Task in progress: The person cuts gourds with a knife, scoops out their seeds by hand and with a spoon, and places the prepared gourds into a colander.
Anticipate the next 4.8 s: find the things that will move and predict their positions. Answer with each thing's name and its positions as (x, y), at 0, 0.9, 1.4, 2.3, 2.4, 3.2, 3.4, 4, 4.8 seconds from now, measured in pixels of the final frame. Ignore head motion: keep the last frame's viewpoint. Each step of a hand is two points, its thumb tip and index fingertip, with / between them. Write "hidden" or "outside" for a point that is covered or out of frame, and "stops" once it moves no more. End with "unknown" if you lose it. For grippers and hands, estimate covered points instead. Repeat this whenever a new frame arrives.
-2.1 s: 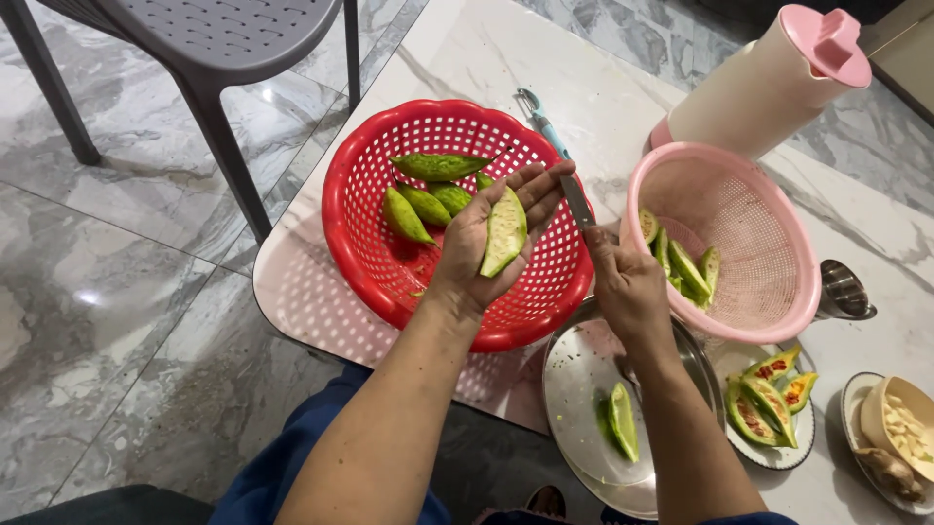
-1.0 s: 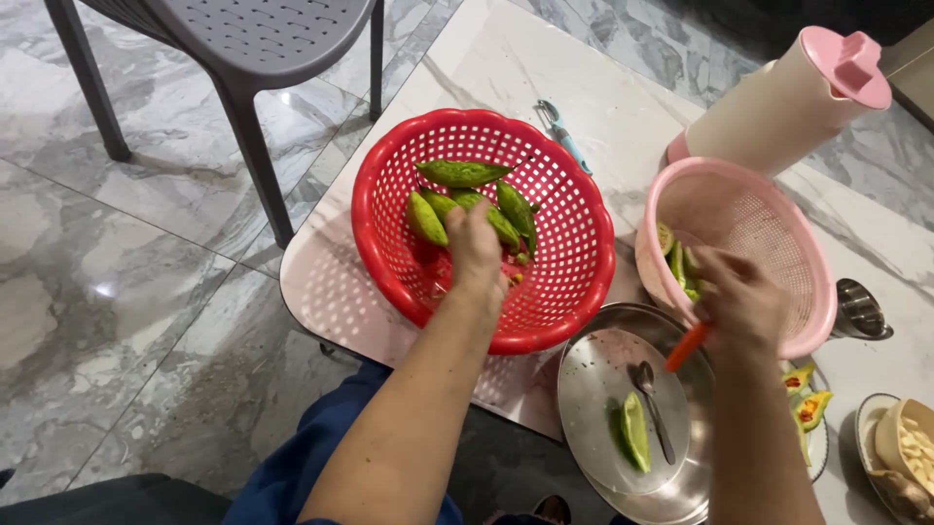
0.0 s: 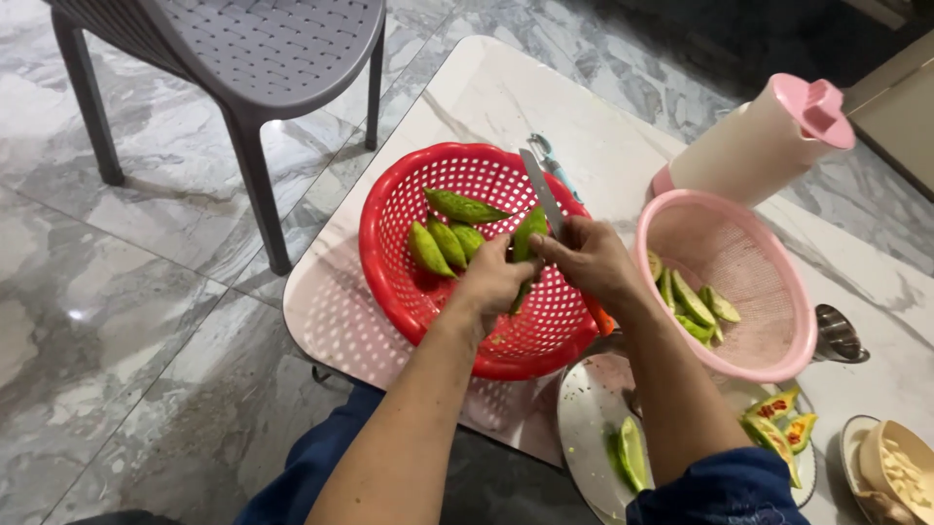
knife with orange handle: (562, 233) (549, 254) (547, 256) (559, 236) (561, 235) (559, 245) (572, 243) (680, 324) (676, 366)
short green bitter gourd: (528, 245) (558, 241) (534, 228) (542, 235) (544, 235) (519, 216) (534, 211) (727, 294) (754, 351)
left hand: (539, 265)/(539, 250) (523, 265)/(528, 226) (508, 245)/(506, 216) (500, 218)/(502, 219) (501, 221)/(502, 223) (496, 231)/(475, 198) (514, 227)/(473, 186) (638, 336)/(646, 308) (657, 374)/(665, 377)
right hand: (536, 240)/(543, 250) (536, 234)/(540, 266) (541, 226)/(547, 272) (536, 233)/(545, 259) (536, 236)/(542, 261) (535, 253)/(564, 276) (566, 244)/(580, 270) (627, 371)/(659, 330) (621, 408)/(662, 390)

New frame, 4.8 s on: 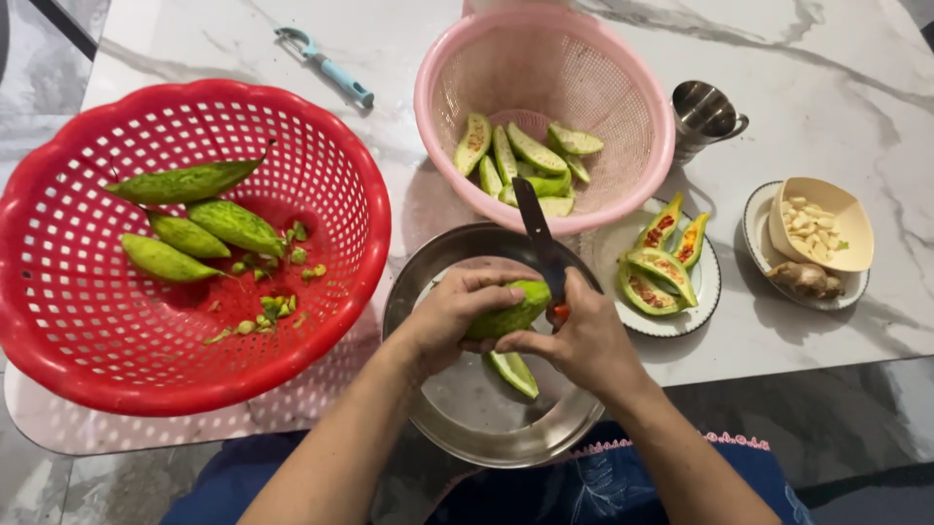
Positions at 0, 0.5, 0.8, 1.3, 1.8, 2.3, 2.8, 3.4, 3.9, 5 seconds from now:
knife with orange handle: (549, 262) (522, 267) (503, 280) (495, 340) (481, 327) (550, 302) (560, 307) (581, 261) (373, 155) (319, 150)
short green bitter gourd: (508, 308) (498, 298) (499, 306) (492, 285) (476, 279) (481, 286) (491, 289) (548, 179) hidden hidden
plump green bitter gourd: (236, 226) (236, 226) (236, 226) (236, 226) (236, 226) (236, 226) (236, 226) (226, 237) (217, 247) (326, 243)
left hand: (519, 293)/(537, 284) (510, 290)/(520, 274) (510, 296)/(518, 286) (453, 252)/(500, 251) (474, 255)/(475, 236) (483, 257)/(478, 242) (460, 264)/(495, 240) (422, 231)/(464, 203) (229, 204)/(238, 230) (308, 217)/(338, 212)
right hand: (501, 343)/(546, 294) (495, 324)/(515, 290) (488, 337)/(508, 317) (484, 317)/(492, 358) (476, 320)/(497, 368) (508, 307)/(510, 296) (532, 302)/(518, 290) (552, 197)/(553, 194) (370, 204)/(382, 184) (325, 210)/(323, 201)

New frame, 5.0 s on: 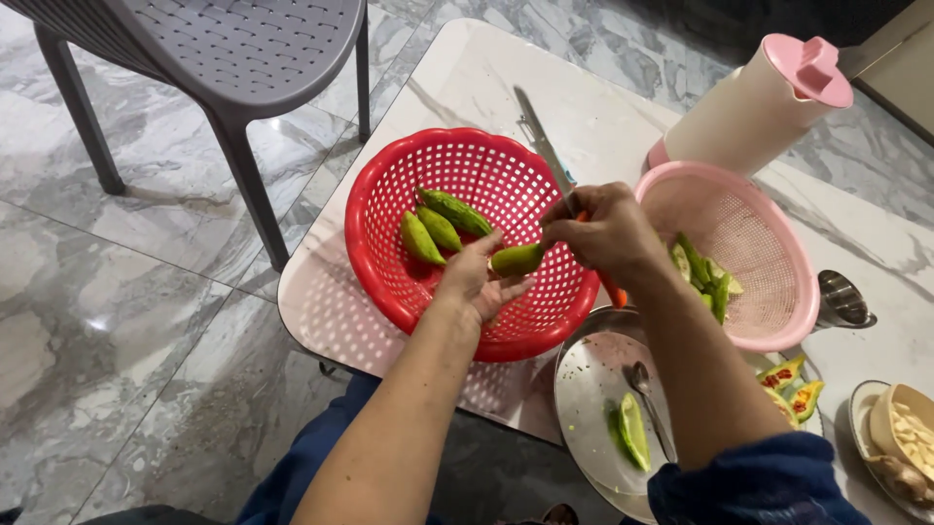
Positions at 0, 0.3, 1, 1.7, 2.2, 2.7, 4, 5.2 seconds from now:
knife with orange handle: (571, 197) (570, 204) (563, 259) (556, 238) (548, 238) (595, 230) (610, 231) (693, 351)
plump green bitter gourd: (517, 260) (504, 260) (493, 246) (502, 236) (483, 211) (504, 203) (535, 243) (634, 360)
left hand: (495, 238)/(508, 245) (498, 246)/(503, 239) (466, 219)/(447, 217) (478, 216)/(482, 224) (487, 206)/(473, 198) (523, 221)/(509, 175) (544, 235)/(548, 210) (654, 350)/(669, 348)
right hand: (552, 235)/(550, 229) (561, 228)/(569, 226) (510, 244)/(510, 250) (524, 242)/(536, 251) (534, 238)/(548, 265) (562, 227)/(569, 247) (555, 260)/(597, 243) (638, 383)/(675, 353)

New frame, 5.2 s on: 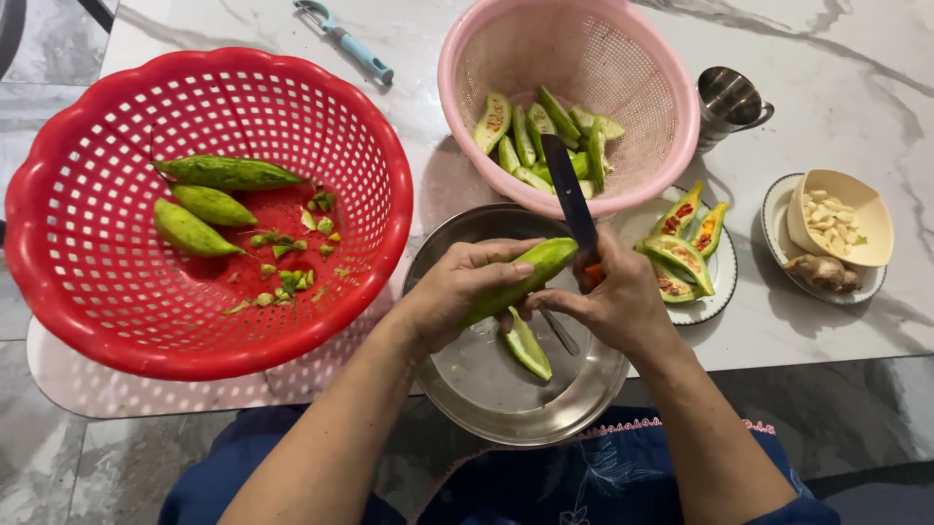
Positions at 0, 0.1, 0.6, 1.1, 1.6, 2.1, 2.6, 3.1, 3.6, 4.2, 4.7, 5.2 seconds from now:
knife with orange handle: (585, 241) (585, 241) (581, 244) (550, 261) (536, 277) (523, 289) (496, 320) (533, 333) (573, 283) (546, 296) (643, 136) (368, 114)
plump green bitter gourd: (521, 277) (518, 281) (519, 278) (505, 278) (497, 283) (514, 276) (490, 270) (476, 269) (498, 268) (492, 271) (576, 129) (504, 202)
left hand: (526, 267)/(556, 249) (520, 260)/(552, 257) (515, 249)/(549, 247) (496, 228)/(525, 245) (499, 232)/(520, 259) (528, 254)/(534, 261) (457, 223)/(508, 237) (487, 237)/(483, 229) (464, 234)/(497, 230) (471, 237)/(498, 213) (438, 209)/(460, 173) (135, 223)/(192, 186)
right hand: (532, 302)/(568, 249) (532, 301)/(569, 248) (531, 295)/(556, 258) (501, 310)/(541, 280) (504, 297)/(518, 289) (489, 319)/(520, 305) (481, 317)/(500, 352) (499, 318)/(512, 340) (549, 283)/(536, 275) (508, 286)/(511, 270) (595, 136)/(598, 130) (348, 153)/(360, 133)

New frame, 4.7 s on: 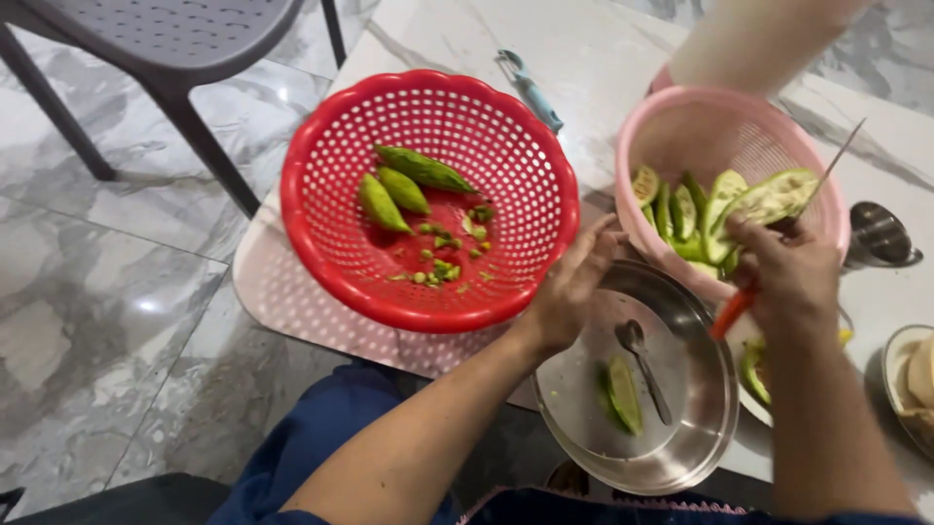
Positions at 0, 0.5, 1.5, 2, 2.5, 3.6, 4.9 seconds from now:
knife with orange handle: (785, 233) (539, 150) (586, 130) (490, 182) (475, 194) (651, 313) (479, 242)
plump green bitter gourd: (756, 206) (716, 228) stops
long dark green bitter gourd: (423, 169) (423, 169) (508, 203) (446, 191) (434, 178) (612, 298) (359, 135)
left hand: (603, 238)/(612, 217) (367, 178)/(402, 164) (515, 239)/(523, 205) (414, 213)/(452, 169) (402, 185)/(439, 154) (602, 255)/(601, 244) (361, 110)/(316, 93)
right hand: (739, 221)/(739, 218) (510, 176)/(524, 163) (544, 153)/(540, 148) (465, 176)/(474, 210) (461, 158)/(482, 214) (589, 329)/(646, 312) (477, 176)/(478, 227)

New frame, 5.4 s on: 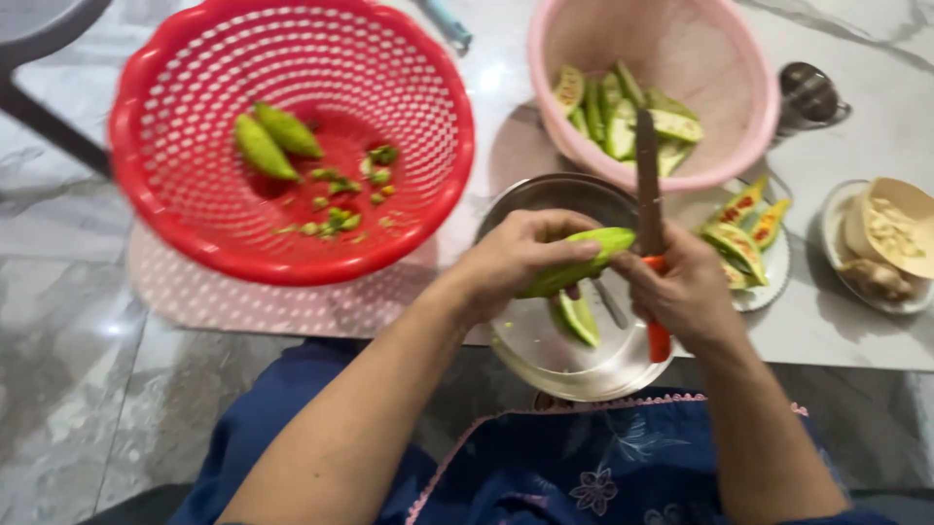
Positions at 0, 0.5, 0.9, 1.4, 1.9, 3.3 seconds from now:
knife with orange handle: (652, 233) (650, 249) (653, 247) (647, 250) (631, 253) (654, 236)
left hand: (601, 243)/(614, 240) (591, 248)/(613, 247) (569, 230)/(602, 237) (582, 243)/(602, 238) (581, 236)/(603, 229) (581, 230)/(608, 238)
right hand: (615, 253)/(626, 250) (615, 264)/(622, 258) (610, 266)/(622, 255) (620, 254)/(618, 260) (627, 243)/(621, 282) (606, 262)/(618, 242)

